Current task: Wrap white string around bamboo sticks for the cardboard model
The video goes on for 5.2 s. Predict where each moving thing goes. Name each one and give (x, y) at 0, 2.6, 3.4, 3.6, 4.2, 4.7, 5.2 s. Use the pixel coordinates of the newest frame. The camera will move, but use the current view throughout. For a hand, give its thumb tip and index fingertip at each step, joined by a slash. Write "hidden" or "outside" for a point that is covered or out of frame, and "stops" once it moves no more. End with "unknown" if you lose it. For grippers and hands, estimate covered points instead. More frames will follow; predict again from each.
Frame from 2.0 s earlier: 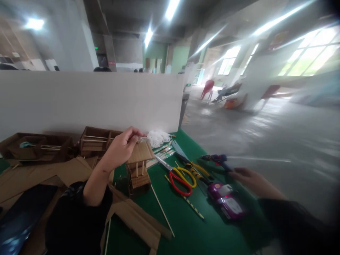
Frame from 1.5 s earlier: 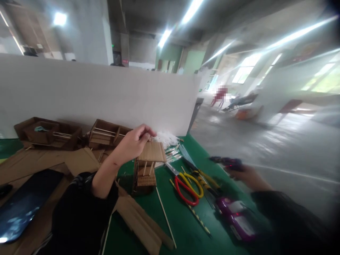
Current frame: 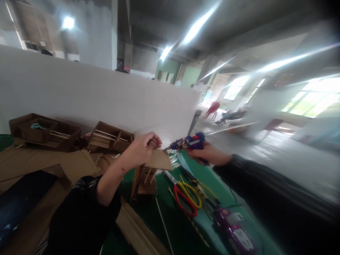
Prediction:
blue hot glue gun: (191, 142) (227, 179) stops
small cardboard triangle: (154, 144) (163, 146) (165, 142) (167, 143) (165, 145) stops
left hand: (157, 141)/(161, 146) (162, 142)/(164, 141) (161, 141)/(161, 137) (159, 140)/(160, 139) stops
right hand: (188, 153)/(194, 159) (212, 172)/(212, 174) (167, 143)/(165, 145) (169, 144)/(167, 146) (166, 145)/(165, 148) stops

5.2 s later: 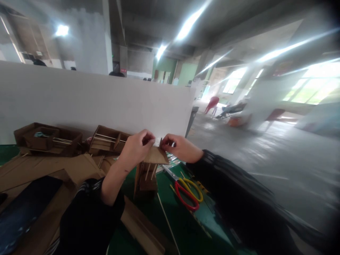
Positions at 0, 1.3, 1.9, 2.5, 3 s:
small cardboard triangle: (161, 144) (161, 146) (162, 145) (161, 144) (146, 133)
tall cardboard model with stick bars: (148, 171) (148, 171) (148, 171) (149, 171) (141, 162)
left hand: (153, 140)/(155, 140) (153, 140)/(154, 140) (154, 139)/(155, 139) (154, 137)/(152, 138) (141, 141)/(134, 124)
right hand: (163, 145)/(162, 146) (163, 142)/(160, 144) (165, 143)/(162, 140) (153, 182)/(155, 166) (141, 168)/(147, 161)

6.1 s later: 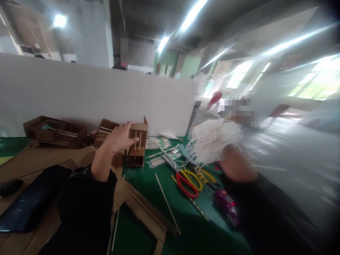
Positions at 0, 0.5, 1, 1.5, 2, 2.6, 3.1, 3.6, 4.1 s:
tangled bundle of white string: hidden (197, 166) (174, 191) (157, 202) (145, 194) (147, 181) (147, 189) stops
bamboo stick wrapped in white string: hidden hidden hidden hidden (161, 190) (160, 176) (164, 168) (157, 181) (157, 178)
left hand: (138, 137)/(134, 123) (193, 155)/(188, 142) (174, 177)/(172, 169) (165, 190)/(164, 184) (143, 173)/(144, 176) (134, 156)/(136, 164) (141, 184)/(129, 196) (157, 179)/(163, 180) (156, 179)/(157, 187)

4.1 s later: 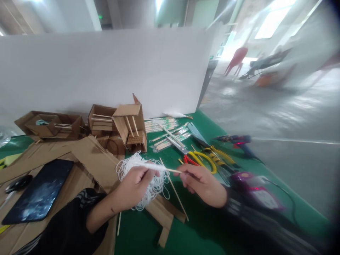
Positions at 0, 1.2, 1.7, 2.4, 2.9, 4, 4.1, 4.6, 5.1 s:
bamboo stick wrapped in white string: (157, 167) (155, 166) (156, 165) (156, 169) (156, 167) (158, 167) (158, 167) (160, 167) (163, 161)
left hand: (154, 169)/(158, 177) (156, 168)/(162, 173) (155, 167)/(160, 175) (154, 169)/(160, 175) (156, 170)/(163, 175) (155, 168)/(161, 170) (155, 168)/(161, 170) (154, 168)/(160, 171) (145, 162)/(152, 164)

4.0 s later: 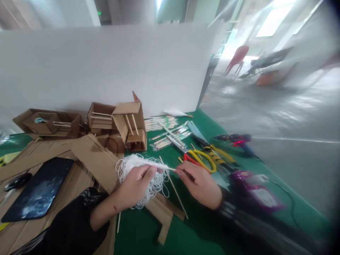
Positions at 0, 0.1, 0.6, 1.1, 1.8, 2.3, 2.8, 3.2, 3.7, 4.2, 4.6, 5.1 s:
tangled bundle of white string: (143, 181) (143, 181) (143, 181) (143, 181) (144, 182) (145, 183) (145, 183) (146, 182) (151, 184) (152, 191) (149, 190) (153, 193)
bamboo stick wrapped in white string: (158, 165) (158, 166) (160, 165) (163, 160) (165, 157) (165, 158) (162, 165) (161, 163) (155, 170) (153, 172) (154, 171) (153, 181)
left hand: (155, 166)/(161, 169) (155, 166)/(161, 168) (154, 166)/(160, 169) (145, 161)/(151, 162) (133, 167)/(132, 164) (128, 180)/(129, 181) (131, 176)/(133, 170) (132, 178)/(135, 175) (145, 198)/(154, 198) (151, 189)/(149, 184) (141, 181)/(140, 181) (150, 187)/(148, 188)
right hand: (178, 170)/(176, 175) (178, 170)/(177, 173) (179, 170)/(178, 173) (180, 170)/(179, 172) (182, 166)/(178, 170) (180, 167)/(178, 170) (177, 170)/(179, 171) (175, 171)/(174, 174) (153, 196)/(157, 193) (156, 190)/(161, 197) (158, 188)/(165, 194) (155, 192)/(158, 193)

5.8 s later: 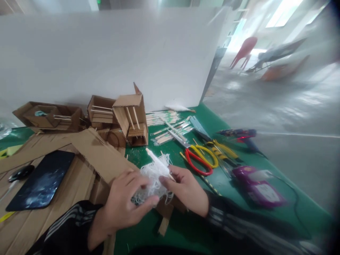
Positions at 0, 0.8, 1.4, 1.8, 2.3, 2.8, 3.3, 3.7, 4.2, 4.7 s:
bamboo stick wrapped in white string: (159, 164) (162, 158) (167, 160) (167, 149) (163, 156) (157, 162) (158, 163) (163, 159) (155, 165) (160, 159)
left hand: (152, 195)/(150, 187) (148, 174)/(148, 175) (137, 167)/(138, 173) (139, 173)/(143, 172) (151, 187)/(153, 177) (152, 183)/(148, 176) (153, 184)/(150, 182) (152, 181)/(147, 179) (155, 184)/(149, 178) (149, 181)/(147, 178)
right hand: (159, 177)/(161, 183) (161, 176)/(167, 183) (162, 174)/(162, 176) (169, 166)/(168, 170) (161, 177)/(163, 172) (157, 182)/(163, 187) (160, 179)/(165, 184) (162, 176)/(167, 178) (158, 185)/(163, 187) (160, 183)/(166, 187)

